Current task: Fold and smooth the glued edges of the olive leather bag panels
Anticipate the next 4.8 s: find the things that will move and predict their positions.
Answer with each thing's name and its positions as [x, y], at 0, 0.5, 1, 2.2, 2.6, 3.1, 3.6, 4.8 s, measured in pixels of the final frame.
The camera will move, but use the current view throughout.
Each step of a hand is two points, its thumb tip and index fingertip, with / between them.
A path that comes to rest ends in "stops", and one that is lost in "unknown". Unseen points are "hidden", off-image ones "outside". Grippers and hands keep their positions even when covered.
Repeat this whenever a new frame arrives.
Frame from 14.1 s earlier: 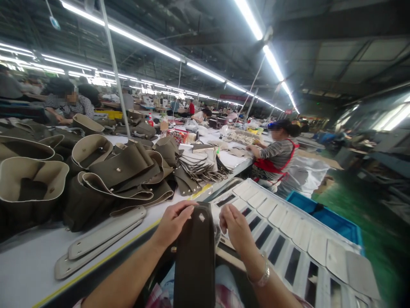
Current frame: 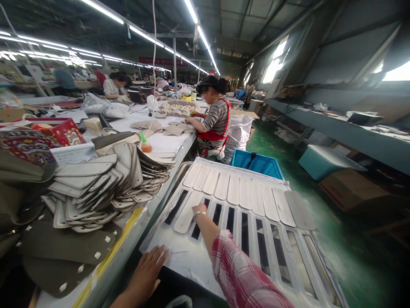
cream oblong base panel: [188, 212] [188, 212] [163, 214] outside outside outside outside outside
left hand: [151, 283]/[168, 253] [157, 266]/[173, 247] [164, 238]/[160, 210] unknown
right hand: [188, 200]/[188, 200] [191, 206]/[191, 208] [172, 202]/[170, 198] outside outside outside outside outside

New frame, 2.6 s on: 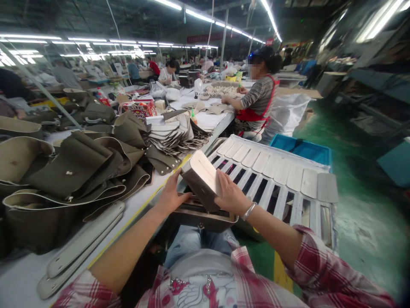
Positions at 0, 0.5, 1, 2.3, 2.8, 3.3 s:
olive leather bag body with open bottom: [204, 218] [202, 217] [200, 222] [189, 219] [202, 208] [203, 210]
cream oblong base panel: [208, 175] [208, 192] [201, 203] [208, 210] [207, 208] [205, 205]
right hand: [216, 196]/[217, 170] [222, 204]/[215, 179] [210, 219]/[203, 191] [210, 206]/[202, 192] unknown

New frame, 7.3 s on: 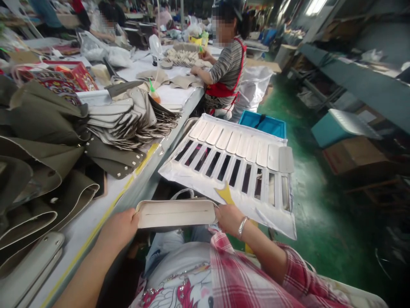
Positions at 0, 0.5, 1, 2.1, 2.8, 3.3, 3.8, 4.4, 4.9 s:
left hand: [137, 214]/[132, 224] [132, 210]/[133, 222] [135, 213]/[134, 224] [139, 212]/[133, 227] [135, 214]/[134, 226] [124, 208]/[139, 220] [134, 214]/[131, 219] [142, 213]/[133, 216] [143, 213]/[132, 220]

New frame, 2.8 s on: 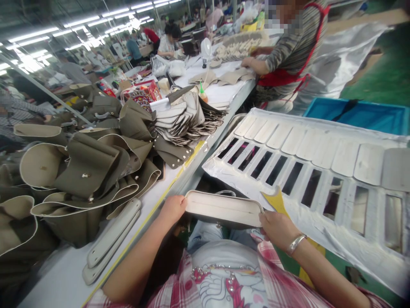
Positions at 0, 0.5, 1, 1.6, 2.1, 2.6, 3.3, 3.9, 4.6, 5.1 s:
olive leather bag body with open bottom: [222, 223] [221, 224] [221, 223] [223, 224] [221, 223] [215, 219] [215, 217] [214, 216] stops
cream oblong base panel: [223, 209] [222, 208] [223, 208] [225, 209] [222, 209] [217, 209] [216, 208] [215, 208] stops
left hand: [186, 199]/[184, 208] [179, 192]/[188, 205] [185, 198]/[182, 202] [192, 199]/[184, 200] [192, 200]/[183, 203] [247, 238]/[254, 222] [249, 239]/[252, 222] [245, 222]/[250, 222] [245, 221]/[249, 221] [246, 225]/[249, 215]
right hand: [266, 226]/[263, 223] [266, 229]/[262, 222] [266, 226]/[264, 223] [265, 226]/[264, 223] [259, 225]/[260, 227] [254, 218]/[257, 227] [260, 211]/[264, 220] [258, 214]/[262, 222] [255, 210]/[263, 222] [249, 206]/[259, 216]

